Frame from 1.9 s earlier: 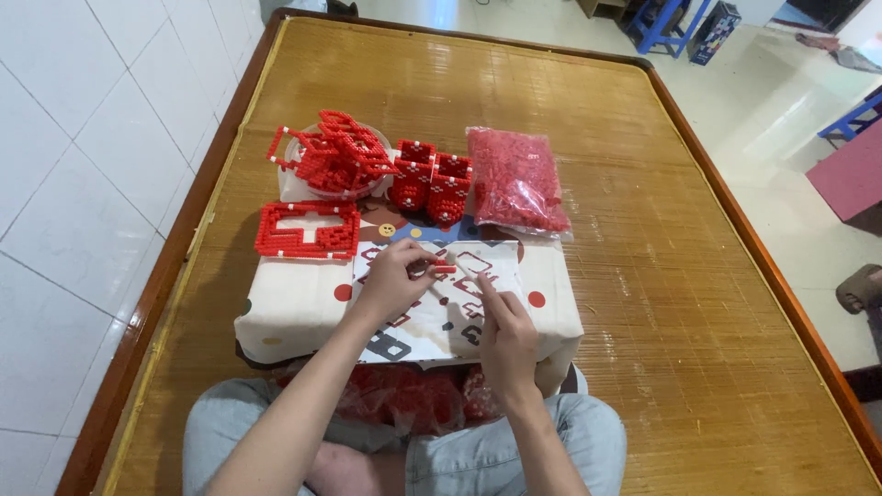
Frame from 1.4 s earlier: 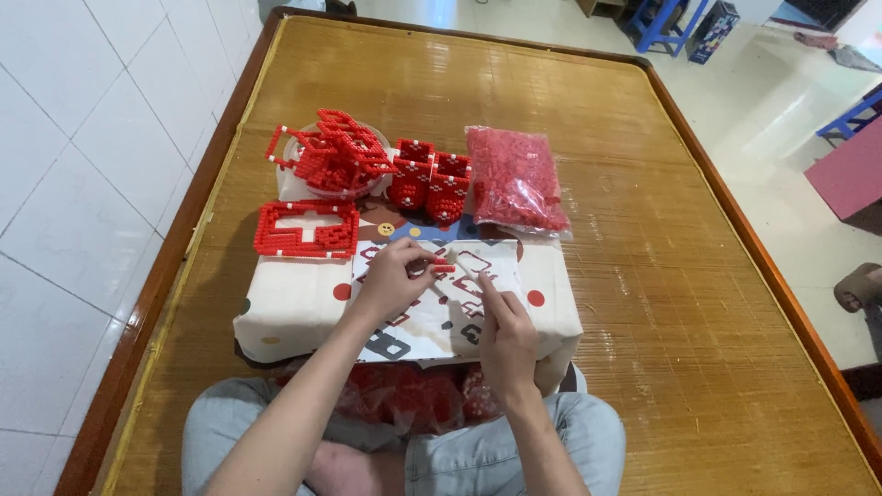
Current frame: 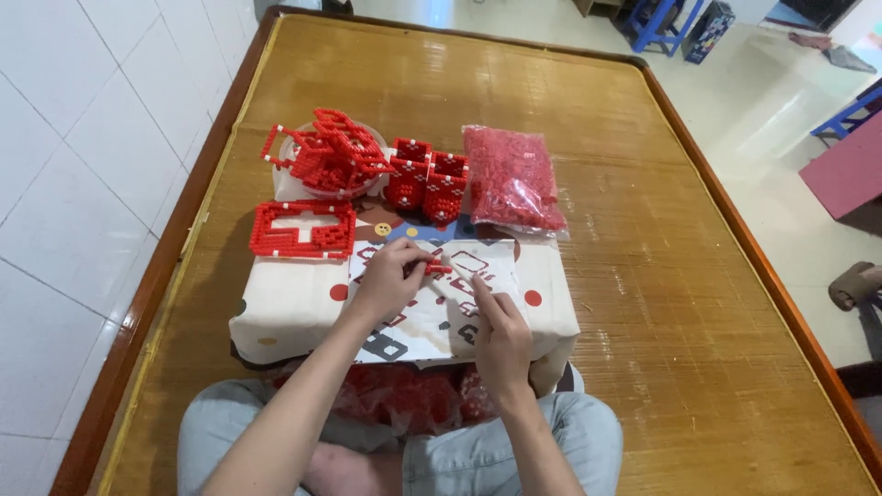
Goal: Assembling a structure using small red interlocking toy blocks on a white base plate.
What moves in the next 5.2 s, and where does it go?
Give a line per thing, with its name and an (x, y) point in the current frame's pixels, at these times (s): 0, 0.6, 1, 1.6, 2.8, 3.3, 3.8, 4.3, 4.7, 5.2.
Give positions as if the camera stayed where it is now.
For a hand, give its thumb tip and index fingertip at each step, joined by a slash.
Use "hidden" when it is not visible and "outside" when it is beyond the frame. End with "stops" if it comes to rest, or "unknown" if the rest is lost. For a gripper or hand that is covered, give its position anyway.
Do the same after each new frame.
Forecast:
small white toy hammer: (466, 277) (464, 277) (467, 275) (461, 278) (534, 280) stops
left hand: (424, 265)/(433, 261) (424, 266)/(434, 261) (425, 267)/(434, 262) (422, 268)/(433, 262) (423, 265)/(433, 263) (426, 267)/(436, 263) (425, 267)/(434, 261) (426, 265)/(435, 260) (442, 279)/(441, 254) (440, 281)/(443, 263)
right hand: (482, 301)/(471, 273) (483, 303)/(471, 276) (484, 299)/(476, 271) (479, 303)/(469, 278) (512, 389)/(513, 377) (509, 374)/(509, 385) (509, 380)/(511, 383) (503, 392)/(507, 380) (486, 390)/(481, 379) (453, 278)/(456, 258)

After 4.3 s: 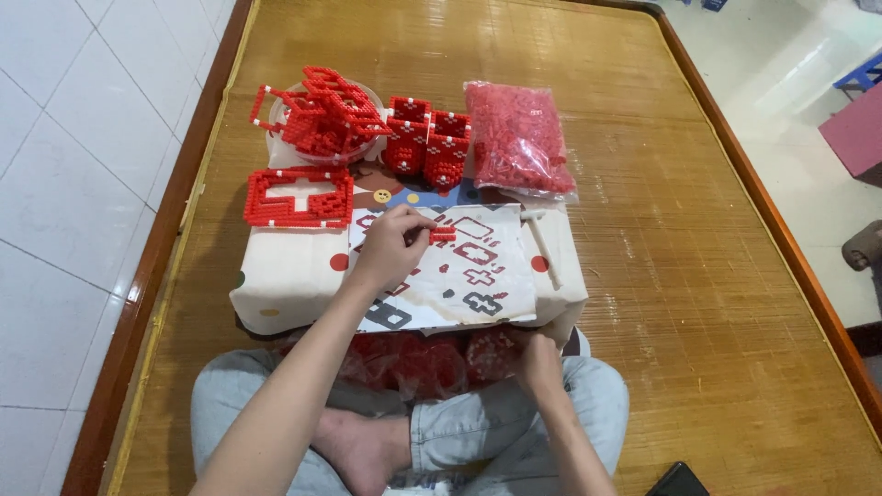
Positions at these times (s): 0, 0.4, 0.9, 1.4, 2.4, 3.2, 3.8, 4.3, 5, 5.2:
left hand: (427, 233)/(436, 228) (443, 247)/(442, 220) stops
right hand: (507, 360)/(511, 348) (490, 359)/(485, 348) (455, 246)/(458, 225) (480, 327)/(477, 323) (500, 351)/(506, 363) (528, 339)/(521, 331) (514, 349)/(513, 338) (501, 359)/(486, 347) (553, 237)/(551, 230) (556, 227)/(552, 218)

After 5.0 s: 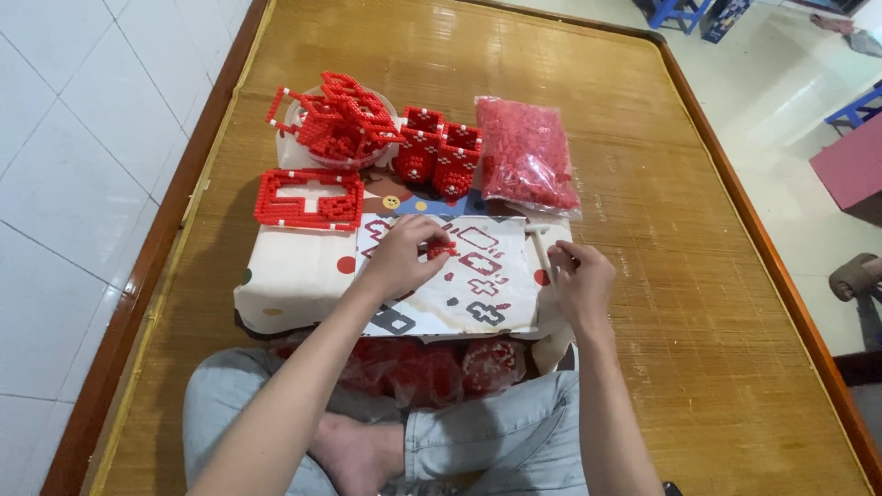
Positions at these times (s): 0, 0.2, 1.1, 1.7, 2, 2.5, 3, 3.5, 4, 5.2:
left hand: (445, 257)/(449, 242) (446, 256)/(449, 238) (445, 254)/(446, 224) (443, 248)/(452, 229) (444, 244)/(452, 229) (443, 244)/(450, 232) (449, 245)/(454, 226) (450, 249)/(454, 232) (448, 254)/(452, 234) (440, 251)/(446, 231)
right hand: (556, 254)/(554, 246) (560, 244)/(557, 235) (451, 249)/(455, 233) (449, 252)/(452, 238) (442, 251)/(451, 238) (444, 251)/(451, 238) (451, 246)/(456, 234) (454, 247)/(458, 235) (451, 249)/(456, 237) (447, 250)/(453, 239)

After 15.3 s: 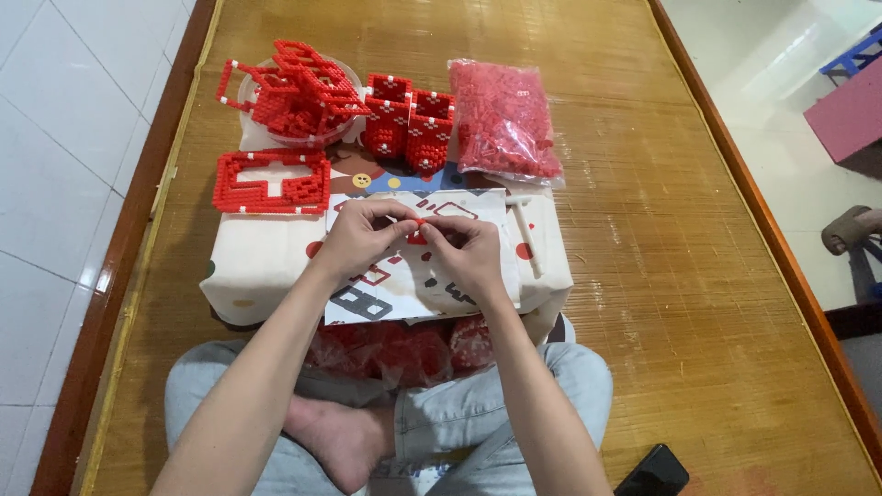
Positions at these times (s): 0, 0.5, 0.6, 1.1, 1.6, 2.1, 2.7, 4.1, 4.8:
small white toy hammer: (526, 237) (526, 237) (526, 237) (526, 237) (526, 237) (526, 237) (526, 237) (526, 223) (460, 226)
small red and white block assembly: (418, 229) (430, 216) (428, 214) (426, 215) (424, 216) (417, 227) stops
left hand: (416, 221)/(419, 217) (425, 232)/(424, 216) (421, 227)/(422, 213) (415, 219)/(422, 211) (416, 218)/(419, 209) (412, 221)/(422, 205) (422, 240)/(427, 216) stops
right hand: (423, 228)/(424, 219) (443, 216)/(443, 207) (442, 218)/(442, 207) (432, 222)/(434, 213) (434, 217)/(432, 214) (423, 223)/(422, 225) (488, 212)/(484, 209) (537, 236)/(538, 231) (478, 236)/(470, 219)

